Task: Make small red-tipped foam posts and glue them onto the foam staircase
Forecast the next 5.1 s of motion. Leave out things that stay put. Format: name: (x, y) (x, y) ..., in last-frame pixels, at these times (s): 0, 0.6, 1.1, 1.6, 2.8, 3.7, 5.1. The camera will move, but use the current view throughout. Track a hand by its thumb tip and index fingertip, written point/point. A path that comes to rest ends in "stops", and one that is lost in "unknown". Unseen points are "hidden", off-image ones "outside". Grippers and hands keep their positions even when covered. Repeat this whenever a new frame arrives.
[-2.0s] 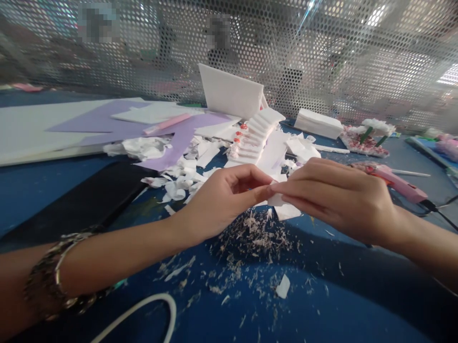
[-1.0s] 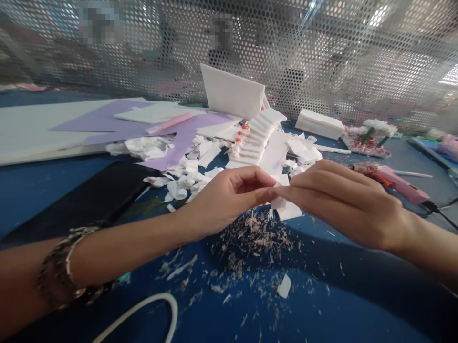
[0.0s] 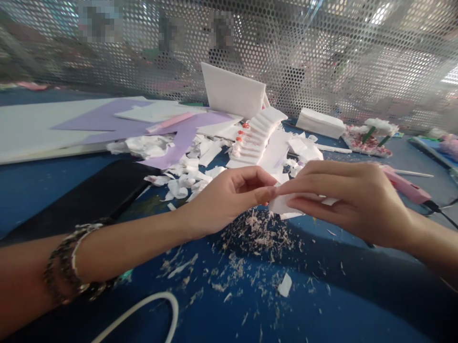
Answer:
small white paper piece: (283, 203) (279, 202) (280, 203) (282, 204) (302, 221) (297, 217) (320, 299)
left hand: (281, 189)/(278, 195) (284, 195)/(277, 199) (285, 198)/(277, 201) (281, 198)/(283, 195) (284, 196)/(290, 191) (282, 188)/(288, 187) (296, 260)/(296, 254)
right hand: (294, 203)/(278, 196) (297, 204)/(294, 202) (292, 205)/(288, 205) (285, 198)/(292, 198) (290, 204)/(293, 199) (288, 193)/(294, 193) (303, 280)/(289, 262)

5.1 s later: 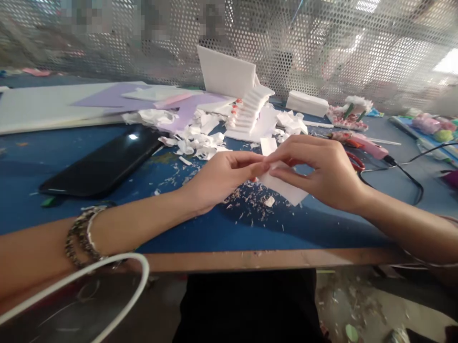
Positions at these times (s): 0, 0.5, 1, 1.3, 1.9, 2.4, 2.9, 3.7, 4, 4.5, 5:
small white paper piece: (286, 187) (284, 191) (269, 181) (285, 190) (285, 189) (285, 190) (286, 193) (280, 190) (281, 192) (271, 180) (275, 184)
left hand: (271, 167)/(273, 170) (273, 170)/(277, 173) (270, 173)/(276, 170) (272, 176)/(280, 172) (272, 176)/(282, 169) (268, 173)/(273, 166) (269, 172)/(270, 166) (274, 173)/(271, 172) (272, 173)/(269, 174) (275, 175)/(269, 179) (277, 179)/(275, 179)
right hand: (272, 170)/(265, 167) (274, 175)/(266, 173) (277, 180)/(267, 178) (278, 176)/(277, 176) (278, 171)/(280, 172) (275, 175)/(280, 171) (276, 175)/(279, 172) (278, 188)/(280, 170) (281, 180)/(273, 176) (290, 182)/(280, 182) (281, 179)/(282, 179)

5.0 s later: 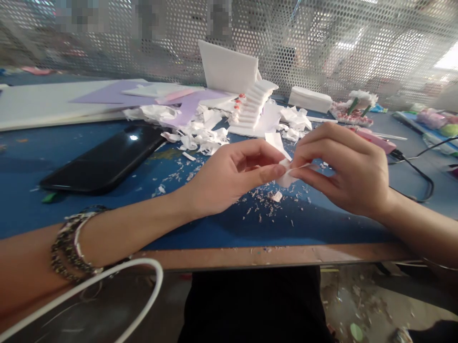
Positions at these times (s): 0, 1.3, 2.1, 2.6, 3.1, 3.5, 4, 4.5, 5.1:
small white paper piece: (286, 175) (291, 177) (295, 183) (294, 186) (284, 175) (284, 174) (294, 185) (291, 176) (305, 188)
left hand: (288, 170)/(286, 171) (283, 171)/(286, 161) (290, 171)/(289, 166) (287, 167)/(285, 165) (284, 163)/(275, 166) (288, 169)/(282, 173) (288, 177)/(299, 180) (288, 173)/(301, 165) (291, 179)/(287, 163)
right hand: (293, 169)/(293, 170) (295, 175)/(292, 176) (295, 169)/(296, 173) (291, 172)/(296, 166) (296, 176)/(283, 169) (300, 179)/(291, 175) (290, 176)/(302, 178) (293, 168)/(296, 169) (286, 168)/(291, 174)

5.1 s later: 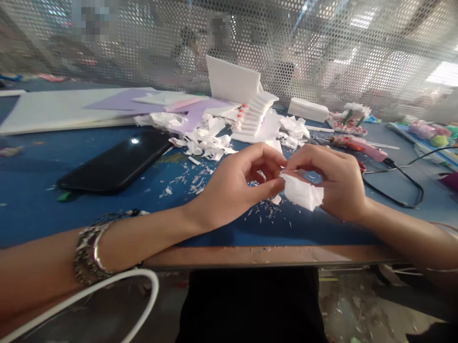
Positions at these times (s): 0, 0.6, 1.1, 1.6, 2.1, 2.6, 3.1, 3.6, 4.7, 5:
small white paper piece: (301, 191) (286, 163) (289, 161) (284, 168) (278, 167) (281, 174) (287, 185) (289, 185) stops
left hand: (290, 183)/(286, 169) (273, 155)/(280, 158) (282, 165)/(283, 143) (279, 157)/(284, 179) (278, 156)/(285, 171) (283, 166)/(290, 164) (281, 170)/(286, 169) (284, 172)/(291, 169) (286, 174)/(293, 162) (284, 178)/(284, 174)
right hand: (285, 173)/(289, 178) (301, 158)/(304, 162) (288, 166)/(288, 155) (300, 164)/(288, 161) (294, 168)/(289, 169) (292, 170)/(291, 170) (289, 173)/(293, 175) (288, 170)/(296, 174) (295, 167)/(292, 171) (298, 168)/(297, 169)

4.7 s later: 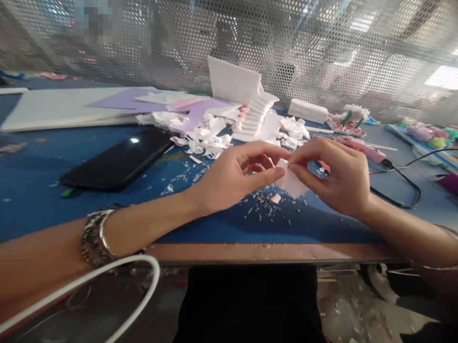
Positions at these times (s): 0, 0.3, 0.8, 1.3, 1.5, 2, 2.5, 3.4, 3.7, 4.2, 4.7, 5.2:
small white paper piece: (290, 180) (292, 182) (289, 171) (286, 170) (286, 172) (286, 180) (288, 179) (291, 179) (284, 177) (282, 177) (294, 179) (294, 181)
left hand: (285, 172)/(292, 160) (284, 176)/(283, 172) (281, 169)/(280, 161) (282, 174)/(280, 166) (282, 169)/(283, 165) (281, 173)/(286, 168) (280, 168)/(289, 164) (281, 172)/(284, 148) (281, 170)/(280, 161) (282, 170)/(285, 166) (287, 175)/(296, 162) (282, 166)/(284, 136)
right hand: (294, 165)/(292, 169) (297, 166)/(297, 168) (303, 163)/(303, 167) (287, 172)/(288, 157) (290, 169)/(289, 165) (289, 173)/(290, 173) (287, 168)/(292, 169) (288, 173)/(286, 167) (290, 177)/(279, 173) (294, 178)/(287, 180) (291, 171)/(293, 175) (287, 166)/(290, 167)

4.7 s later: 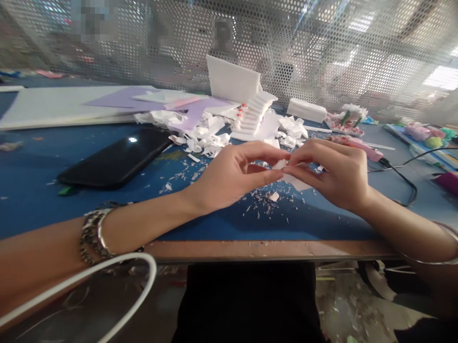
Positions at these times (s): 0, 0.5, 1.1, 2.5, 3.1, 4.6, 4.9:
small white paper piece: (291, 177) (291, 179) (290, 179) (288, 173) (288, 176) (282, 170) (281, 172)
left hand: (285, 173)/(293, 160) (280, 164)/(282, 135) (283, 163)/(287, 157) (282, 165)/(292, 154) (283, 165)/(283, 152) (279, 165)/(286, 165) (281, 167)/(289, 169)
right hand: (288, 169)/(291, 173) (285, 164)/(288, 165) (281, 163)/(293, 165) (289, 162)/(295, 165) (286, 166)/(289, 169) (291, 170)/(279, 165) (293, 172)/(285, 170)

